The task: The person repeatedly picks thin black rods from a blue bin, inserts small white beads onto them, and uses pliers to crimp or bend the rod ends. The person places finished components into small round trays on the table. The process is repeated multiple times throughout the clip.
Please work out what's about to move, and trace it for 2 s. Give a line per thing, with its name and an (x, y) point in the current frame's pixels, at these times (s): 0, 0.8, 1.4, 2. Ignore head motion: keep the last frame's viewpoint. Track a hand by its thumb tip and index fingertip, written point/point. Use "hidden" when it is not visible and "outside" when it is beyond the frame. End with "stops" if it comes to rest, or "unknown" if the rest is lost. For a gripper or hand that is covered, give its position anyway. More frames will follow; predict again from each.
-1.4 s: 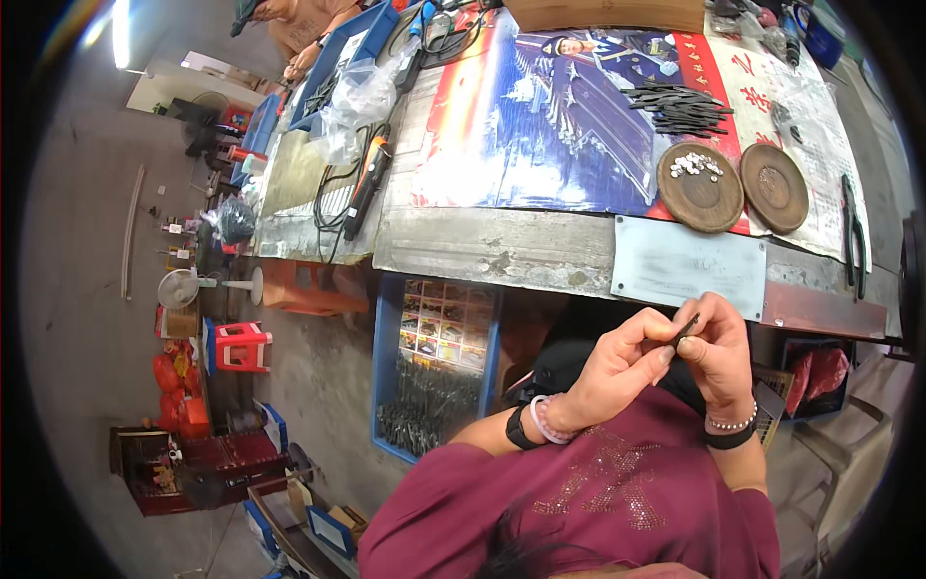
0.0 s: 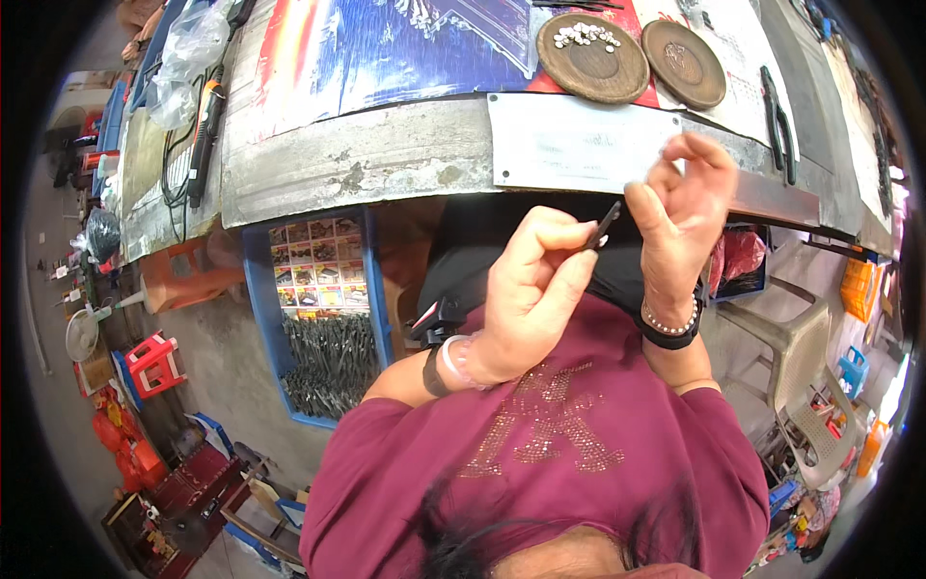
thin black rod: (603, 226) (586, 219) (575, 211) (587, 224)
left hand: (586, 266)/(592, 235) (568, 257)/(567, 233) (561, 257)/(559, 229) (572, 255)/(574, 231)
right hand: (617, 196)/(688, 136) (552, 223)/(579, 184) (556, 228)/(572, 230) (563, 243)/(585, 251)

